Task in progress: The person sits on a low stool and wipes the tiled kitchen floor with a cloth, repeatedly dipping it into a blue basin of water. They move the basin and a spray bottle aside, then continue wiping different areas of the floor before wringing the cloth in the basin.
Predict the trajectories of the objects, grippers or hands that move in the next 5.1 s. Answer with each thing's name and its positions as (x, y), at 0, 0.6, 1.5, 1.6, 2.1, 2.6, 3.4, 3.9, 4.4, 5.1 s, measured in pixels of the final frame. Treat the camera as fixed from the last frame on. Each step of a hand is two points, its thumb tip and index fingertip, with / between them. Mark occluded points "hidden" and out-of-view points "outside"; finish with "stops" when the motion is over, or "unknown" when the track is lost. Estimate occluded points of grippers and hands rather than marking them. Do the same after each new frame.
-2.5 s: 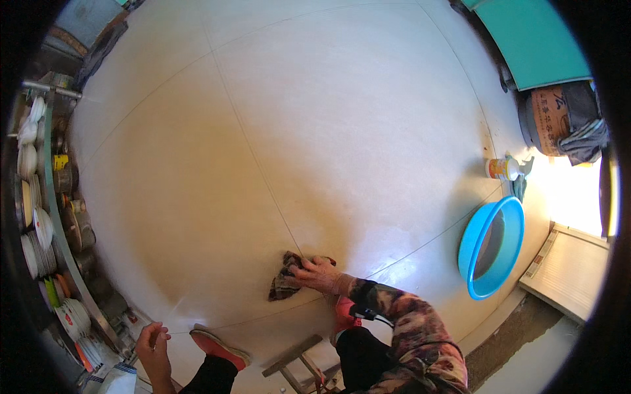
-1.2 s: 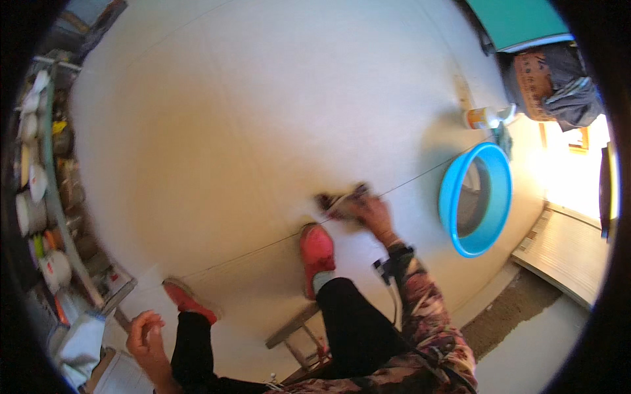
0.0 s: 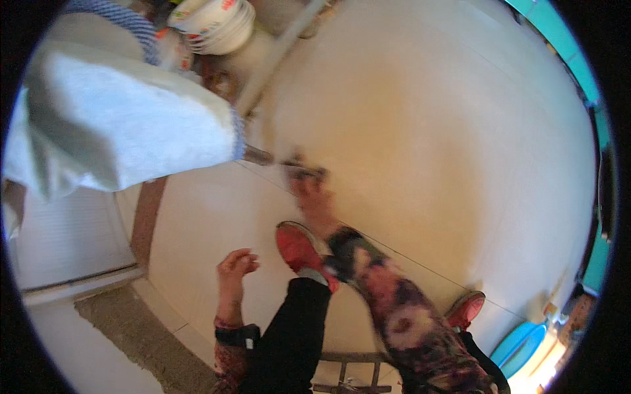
dark red striped cloth: (303, 170) (466, 232) (525, 292) stops
blue plastic basin: (518, 350) (518, 350) (518, 350) (518, 350) (518, 350) (508, 339) (502, 336) (499, 348) (499, 366) (512, 376)
left hand: (244, 257)/(247, 251) (170, 250)/(171, 247) unknown
right hand: (308, 202)/(303, 185) (468, 266)/(472, 247) outside outside unknown

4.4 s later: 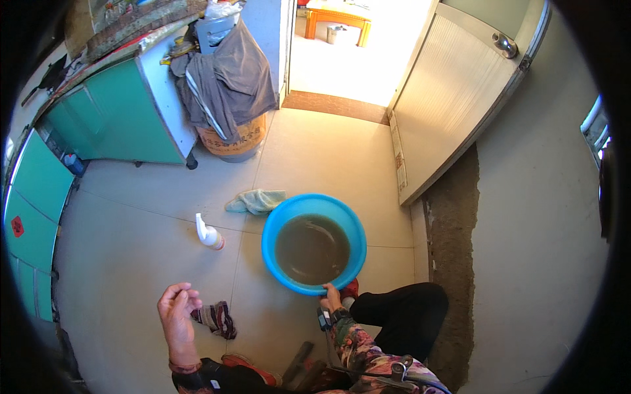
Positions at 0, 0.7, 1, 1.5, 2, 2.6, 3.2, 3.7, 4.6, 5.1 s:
blue plastic basin: (314, 244) (326, 190) (323, 175) stops
white spray bottle: (209, 234) (209, 234) (209, 234) (209, 234) (209, 234) (209, 234) (209, 234) (212, 237) (270, 158) (266, 161)
left hand: (183, 291)/(186, 286) (179, 297)/(181, 295) (175, 298)/(177, 296) (137, 294)/(138, 285) (121, 344)/(116, 331) (170, 259)/(170, 254) (185, 254)/(180, 249) (207, 236)/(198, 230) (267, 161)/(257, 147) (270, 220)/(258, 203)
right hand: (326, 283)/(327, 285) (330, 224)/(331, 227) (327, 205)/(324, 210) (250, 197)/(244, 195) (328, 338)/(308, 333) (268, 250)/(258, 246) (287, 182)/(282, 182) (288, 184)/(282, 178) (299, 192)/(290, 185) (302, 195)/(293, 190)

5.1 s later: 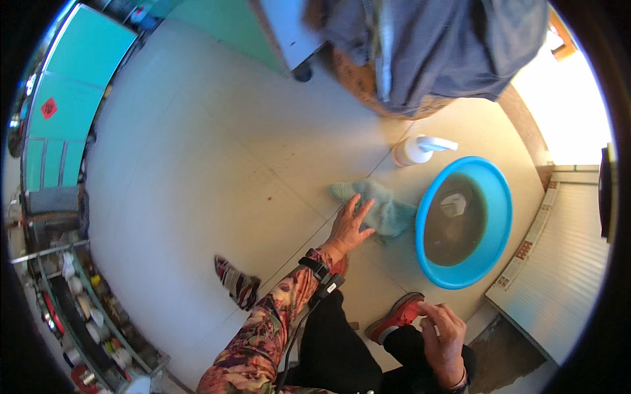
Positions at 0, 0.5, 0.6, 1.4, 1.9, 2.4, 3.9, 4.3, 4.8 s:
dark red striped cloth: (238, 283) (238, 283) (234, 274) (221, 235) (221, 182) (281, 172) (283, 168) (278, 143) (305, 151)
light green cloth: (380, 206) (380, 206) (380, 206) (380, 206) (380, 206) (370, 197) (378, 199) stops
left hand: (367, 231)/(367, 202) (238, 282)/(219, 283) (246, 279)/(227, 281) (222, 245)/(209, 238) (232, 198)/(216, 188) (291, 200)/(284, 179) (279, 190)/(277, 173) (271, 163)/(268, 146) (290, 167)/(291, 149)
right hand: (424, 324)/(423, 309) (433, 306)/(430, 297) (430, 304)/(427, 296) (415, 293)/(411, 282) (414, 290)/(409, 278) (375, 204)/(370, 185) (382, 198)/(382, 189) (381, 199)/(380, 188) (377, 196)/(377, 189)

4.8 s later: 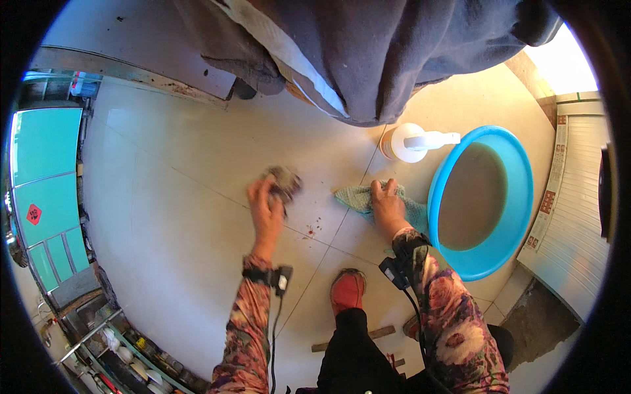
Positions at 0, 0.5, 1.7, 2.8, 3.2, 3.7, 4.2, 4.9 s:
dark red striped cloth: (282, 185) (316, 163) (304, 241) (252, 267) (230, 185) (294, 192) (360, 199) (358, 194)
light green cloth: (378, 203) (375, 202) (366, 216) (365, 270) (380, 250) (374, 253) (373, 252) (383, 257)
left hand: (276, 198)/(269, 179) (303, 183)/(312, 166) (297, 262)/(303, 246) (256, 275)/(243, 264) (233, 197)/(216, 187) (277, 132)/(267, 115) (346, 213)/(362, 199) (346, 215)/(357, 196)
right hand: (379, 196)/(377, 189) (383, 200)/(377, 185) (370, 215)/(368, 207) (374, 260)/(377, 252) (393, 254)/(400, 241) (393, 251)/(394, 242) (391, 248)/(392, 240) (434, 133)/(430, 113)

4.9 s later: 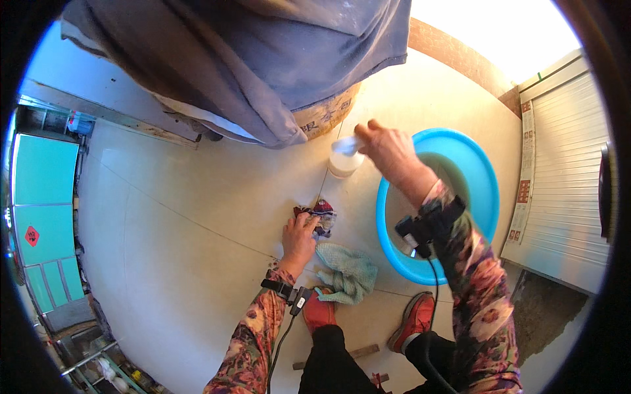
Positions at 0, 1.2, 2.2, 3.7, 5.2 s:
dark red striped cloth: (317, 217) (321, 222) (347, 144) (237, 329) (242, 350)
blue plastic basin: (440, 202) (440, 202) (440, 202) (456, 191) (495, 131)
white spray bottle: (346, 157) (423, 86) stops
light green cloth: (346, 273) (346, 273) (340, 273) (403, 282) (403, 282)
left hand: (309, 237)/(317, 219) (305, 241)/(322, 226) (334, 165)/(345, 143) (239, 328)/(243, 323) (248, 355)/(240, 345)
right hand: (369, 148)/(362, 130) (368, 307)/(349, 298) (359, 292)/(346, 286) (447, 249)/(446, 249) (473, 173)/(462, 173)

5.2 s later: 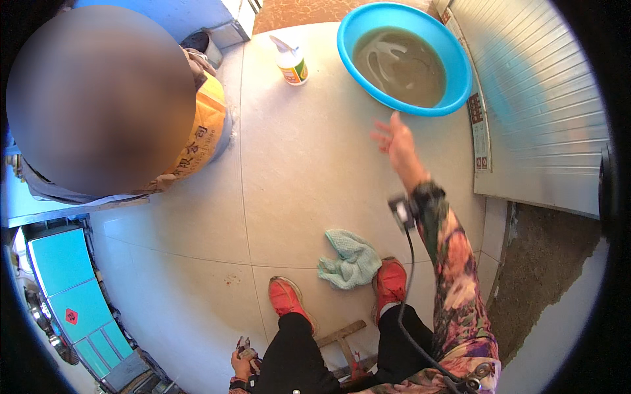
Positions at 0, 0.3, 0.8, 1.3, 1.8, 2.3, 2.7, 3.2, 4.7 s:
dark red striped cloth: (246, 352) (248, 348) (236, 283) (236, 296) (230, 213) (265, 152) (244, 251) (251, 110) (252, 141)
light green cloth: (349, 261) (347, 263) (403, 165) (250, 242) (384, 149) (388, 151) (379, 154) stops
left hand: (252, 355)/(244, 348) (254, 350)/(245, 343) (237, 301)/(229, 285) (236, 309)/(227, 296) (231, 230)/(224, 214) (263, 179)/(265, 159) (239, 266)/(244, 252) (255, 133)/(256, 111) (253, 162)/(252, 139)
right hand: (389, 120)/(382, 124) (365, 264)/(351, 258) (421, 181)/(423, 159) (270, 246)/(251, 237) (393, 165)/(395, 141) (393, 179)/(401, 152) (385, 183)/(394, 154) (384, 186)/(393, 157) (389, 184)/(397, 155)

